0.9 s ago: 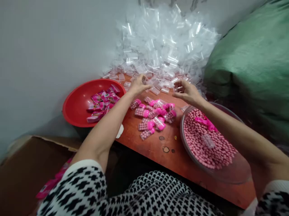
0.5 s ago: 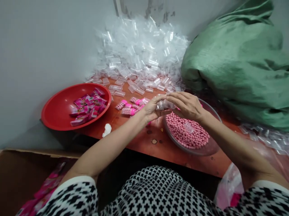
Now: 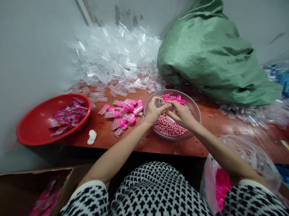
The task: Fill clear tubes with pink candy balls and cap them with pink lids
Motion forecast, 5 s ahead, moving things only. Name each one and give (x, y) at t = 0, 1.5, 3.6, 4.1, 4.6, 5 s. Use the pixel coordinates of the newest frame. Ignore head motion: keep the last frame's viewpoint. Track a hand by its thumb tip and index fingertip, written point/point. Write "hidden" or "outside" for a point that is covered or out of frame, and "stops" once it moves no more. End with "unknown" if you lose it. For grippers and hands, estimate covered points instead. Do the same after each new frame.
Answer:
bunch of clear tubes: (159, 103) (159, 107) (166, 109) (166, 108) (167, 111) hidden
left hand: (172, 105)/(162, 102) (170, 109)/(158, 93) (163, 95)/(166, 93) (164, 115)/(164, 111) (167, 113)/(165, 112) (174, 117)/(172, 113)
right hand: (165, 112)/(165, 106) (173, 115)/(174, 110) (163, 116)/(162, 109) unknown

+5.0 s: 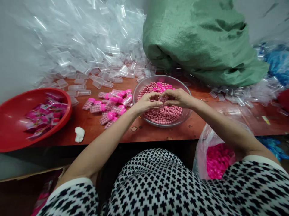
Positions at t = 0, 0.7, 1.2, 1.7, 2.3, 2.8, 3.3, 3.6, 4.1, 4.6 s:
clear candy tube: (159, 99) (157, 98) (159, 99) (158, 103) (158, 101) (156, 99) (112, 90) (115, 95) hidden hidden
pink lid: hidden (170, 95) (167, 87) (163, 99) (162, 98) (157, 93) (114, 84) (119, 93) hidden hidden
left hand: (164, 104)/(162, 100) (161, 97)/(159, 95) (162, 100)/(163, 97) (160, 103)/(164, 101) (160, 101)/(160, 102) (157, 98)/(156, 97) (114, 87)/(114, 85) (122, 90)/(120, 85) (163, 102)/(164, 102) (161, 98)/(159, 96)
right hand: (164, 104)/(162, 100) (165, 104)/(167, 105) (165, 95)/(165, 92) (163, 103)/(167, 104) (161, 103)/(152, 91) (154, 104)/(156, 89) (163, 101)/(163, 97) (160, 105)/(160, 102) (163, 105)/(163, 99) (174, 99)/(173, 99)

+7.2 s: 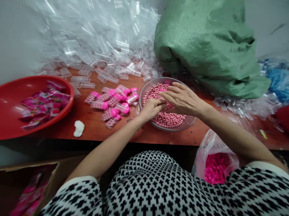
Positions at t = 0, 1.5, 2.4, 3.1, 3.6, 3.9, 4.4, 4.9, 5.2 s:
clear candy tube: (164, 106) (115, 92) hidden hidden hidden hidden hidden hidden hidden
pink lid: (169, 104) (119, 91) hidden hidden hidden hidden hidden hidden hidden
clear candy tube: hidden (162, 104) (169, 105) (166, 102) (168, 103) (168, 106) (166, 109) (168, 107) (165, 105)
pink lid: hidden hidden hidden (177, 102) (176, 103) (174, 104) (170, 106) (176, 105) (183, 100)
left hand: (167, 106)/(167, 109) (122, 88)/(122, 82) (173, 104)/(172, 103) (170, 101)/(169, 98) (170, 103)/(171, 99) (171, 107)/(175, 103) (168, 109)/(173, 107) (171, 107)/(173, 104) (168, 105)/(170, 102)
right hand: (166, 109)/(157, 95) (164, 108)/(166, 102) (175, 105)/(175, 103) (176, 96)/(176, 94) (176, 101)/(179, 97) (170, 107)/(173, 103) (168, 110)/(171, 111) (172, 103)/(173, 102) (180, 94)/(178, 97)

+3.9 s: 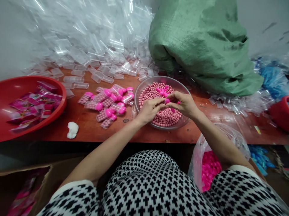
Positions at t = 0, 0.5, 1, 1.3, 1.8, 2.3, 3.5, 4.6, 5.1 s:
pink lid: (169, 103) (165, 105) (171, 103) (178, 98) hidden hidden hidden hidden hidden
pink lid: hidden hidden hidden hidden (174, 116) (175, 115) (166, 112) (166, 102) (167, 106)
left hand: (166, 105)/(170, 101) (163, 107)/(168, 106) (166, 105)/(168, 102) (163, 104)/(166, 100) (164, 104)/(165, 99) (164, 106)/(166, 101) (165, 102)/(167, 101) (165, 99)/(165, 99) (165, 100)/(164, 99)
right hand: (164, 105)/(168, 102) (163, 108)/(167, 109) (167, 101)/(168, 100) (175, 92)/(173, 95) (166, 110)/(166, 113) (165, 100)/(161, 98) (163, 108)/(163, 104) (165, 105)/(164, 101) (165, 102)/(173, 102)

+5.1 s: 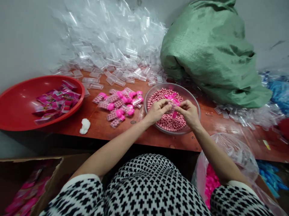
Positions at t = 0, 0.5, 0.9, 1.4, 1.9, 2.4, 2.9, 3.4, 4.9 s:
clear candy tube: (170, 107) (172, 108) (171, 113) (168, 107) (172, 111) (163, 99) (123, 94) hidden hidden
pink lid: (175, 111) (178, 104) (176, 111) (180, 104) (178, 110) (168, 96) (125, 93) hidden hidden
left hand: (175, 105)/(173, 104) (175, 110)/(177, 106) (175, 113)/(178, 110) (173, 105)/(174, 102) (174, 112)/(177, 108) (165, 99)/(167, 93) (130, 92)/(128, 86) (174, 108)/(176, 105) (175, 105)/(172, 101)
right hand: (174, 107)/(181, 108) (176, 107)/(177, 102) (176, 114)/(175, 113) (182, 112)/(180, 101) (179, 108)/(174, 112) (177, 94)/(171, 102) (164, 111)/(165, 104) (171, 112)/(176, 106) (177, 110)/(176, 112)

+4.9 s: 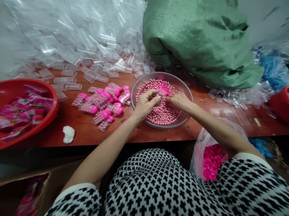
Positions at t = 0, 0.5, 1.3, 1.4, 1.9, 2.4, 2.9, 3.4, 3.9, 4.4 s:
clear candy tube: (158, 97) (158, 96) (158, 98) (161, 97) (162, 98) (162, 101) (160, 105) (155, 101) (159, 101) (157, 102)
pink lid: (168, 96) (169, 94) (166, 99) (169, 104) (168, 101) (168, 98) (165, 102) (166, 95) (166, 96) (164, 99)
left hand: (164, 98)/(161, 94) (163, 95)/(159, 93) (164, 96)/(161, 94) (164, 98)/(162, 95) (164, 99)/(166, 95) (165, 102)/(167, 98) (161, 105)/(167, 103) (161, 98)/(160, 94) (162, 101)/(164, 96) (160, 102)/(163, 97)
right hand: (169, 102)/(169, 103) (172, 95)/(177, 92) (162, 101)/(160, 96) (167, 96)/(163, 96) (170, 97)/(171, 95) (165, 101)/(166, 98) (163, 106)/(164, 106) (177, 96)/(172, 86) (174, 85)/(163, 95) (165, 96)/(159, 101)

